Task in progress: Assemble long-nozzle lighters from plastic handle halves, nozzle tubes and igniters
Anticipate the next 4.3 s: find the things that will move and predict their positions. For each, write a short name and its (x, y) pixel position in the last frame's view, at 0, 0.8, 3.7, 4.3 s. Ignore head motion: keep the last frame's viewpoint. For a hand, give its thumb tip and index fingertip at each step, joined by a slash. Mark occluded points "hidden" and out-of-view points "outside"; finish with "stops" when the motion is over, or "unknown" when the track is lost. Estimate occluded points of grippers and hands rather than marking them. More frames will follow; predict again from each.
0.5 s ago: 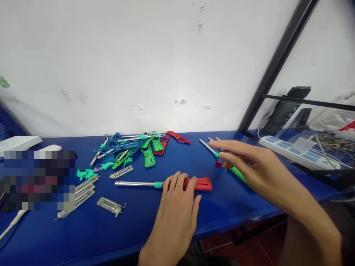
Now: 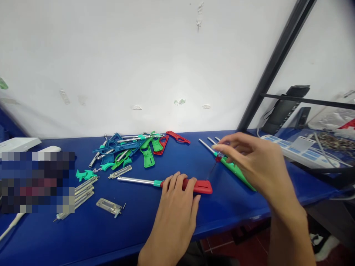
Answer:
assembled red lighter: (168, 184) (179, 188) hidden hidden
small screwdriver: (217, 160) (203, 163) stops
left hand: (195, 195)/(198, 182) (192, 194)/(210, 188) unknown
right hand: (213, 145)/(220, 147) (206, 203)/(202, 201) unknown

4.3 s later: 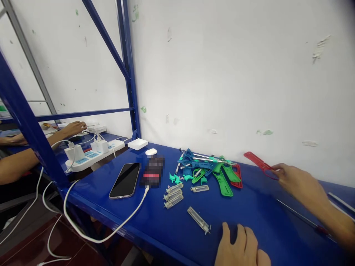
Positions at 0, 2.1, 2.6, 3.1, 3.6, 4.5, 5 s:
red handle half: (262, 164) (258, 223) (258, 223) (258, 223) (258, 220) (275, 232) (275, 232)
left hand: (261, 261)/(254, 253) (189, 183)/(191, 189) (193, 182)/(193, 187) (201, 183)/(199, 187) (200, 185)/(198, 189) (202, 182)/(198, 187) (201, 180)/(199, 187)

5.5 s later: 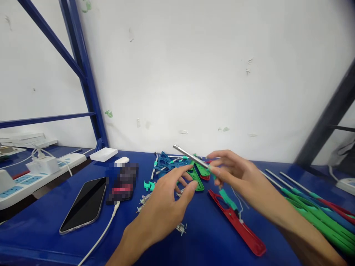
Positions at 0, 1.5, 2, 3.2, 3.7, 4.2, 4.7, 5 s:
red handle half: (237, 223) (237, 223) (235, 210) (234, 226) stops
red handle half: (204, 176) (204, 176) (204, 176) (210, 164) (248, 199) (234, 191) stops
metal nozzle tube with teal igniter: (204, 164) (184, 168) (182, 166) (174, 167) (179, 171) (199, 180) (211, 183) (222, 182)
clear plastic fuel tank: (180, 228) (180, 228) (180, 228) (180, 228) (180, 228) (180, 228) (180, 228) (175, 213)
left hand: (195, 179)/(195, 168) (191, 164)/(190, 168) (189, 163)/(187, 165) (178, 160)/(179, 165) (184, 163)/(185, 172) (208, 176)/(200, 182) (209, 193)/(202, 197) (175, 217)/(181, 213)
right hand: (209, 165)/(205, 159) (241, 203)/(234, 193) (236, 209)/(226, 202) (209, 168)/(211, 165) (233, 192)/(246, 208) (237, 186)/(222, 201) (226, 187)/(232, 214) (235, 184)/(237, 207)

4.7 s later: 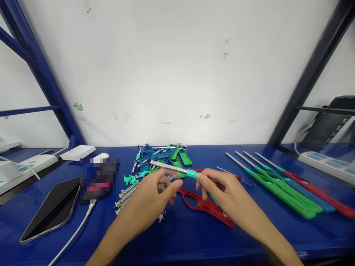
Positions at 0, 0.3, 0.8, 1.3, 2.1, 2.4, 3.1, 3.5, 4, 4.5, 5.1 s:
red handle half: (206, 207) (206, 207) (206, 207) (206, 207) (206, 207) (206, 207) (206, 207) (204, 204) (199, 205) (198, 207) (200, 216)
metal nozzle tube with teal igniter: (183, 171) (195, 168) (196, 170) (198, 170) (198, 171) (195, 171) (168, 176) (170, 183) (173, 191) (174, 196) (172, 207)
clear plastic fuel tank: (160, 216) (153, 203) hidden hidden hidden (150, 195) hidden hidden hidden hidden hidden
left hand: (182, 180)/(178, 185) (153, 207)/(159, 202) (165, 193)/(166, 196) (157, 200)/(158, 204) (158, 190)/(158, 198) (154, 176)/(156, 183) (174, 179)/(179, 177) (181, 189)/(184, 184) (184, 194)/(187, 192) (186, 199)/(193, 193) (182, 208)/(184, 210)
right hand: (197, 172)/(204, 197) (207, 168)/(210, 189) (207, 170)/(214, 193) (209, 170)/(217, 192) (209, 172)/(218, 193) (205, 173)/(214, 193) (209, 170)/(204, 179) (209, 209)/(203, 196) (199, 201)/(193, 183) (201, 194)/(195, 183) (204, 212)/(197, 196)

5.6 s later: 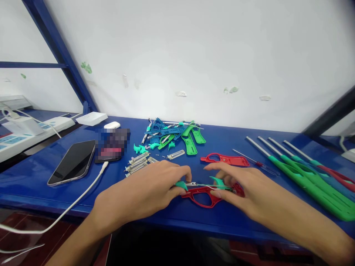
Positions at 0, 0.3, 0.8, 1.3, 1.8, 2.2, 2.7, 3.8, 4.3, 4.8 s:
red handle half: (211, 194) (210, 195) (208, 197) (208, 196) (210, 196) (213, 198) (217, 195) stops
metal nozzle tube with teal igniter: (176, 185) (175, 194) (173, 196) (170, 188) (172, 191) (171, 191) (171, 188) (172, 187) stops
left hand: (184, 188)/(189, 187) (178, 197)/(181, 198) (170, 196)/(180, 197) (164, 195)/(178, 196) (172, 196)/(181, 201) (173, 197)/(183, 203) (173, 194)/(184, 199) (172, 193)/(186, 197) stops
right hand: (213, 191)/(205, 171) (209, 197)/(201, 185) (204, 198)/(201, 200) (206, 196)/(199, 191) (206, 196)/(198, 187) (210, 203)/(201, 193) (221, 201)/(208, 185) (216, 192)/(206, 186) (216, 183)/(206, 180) (216, 184)/(209, 184)

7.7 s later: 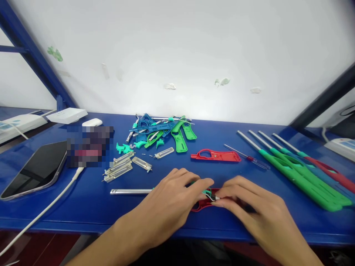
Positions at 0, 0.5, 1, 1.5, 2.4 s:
left hand: (188, 193)/(213, 185) (202, 199)/(219, 189) (202, 196)/(217, 181) (198, 198)/(218, 183) (205, 193)/(207, 199)

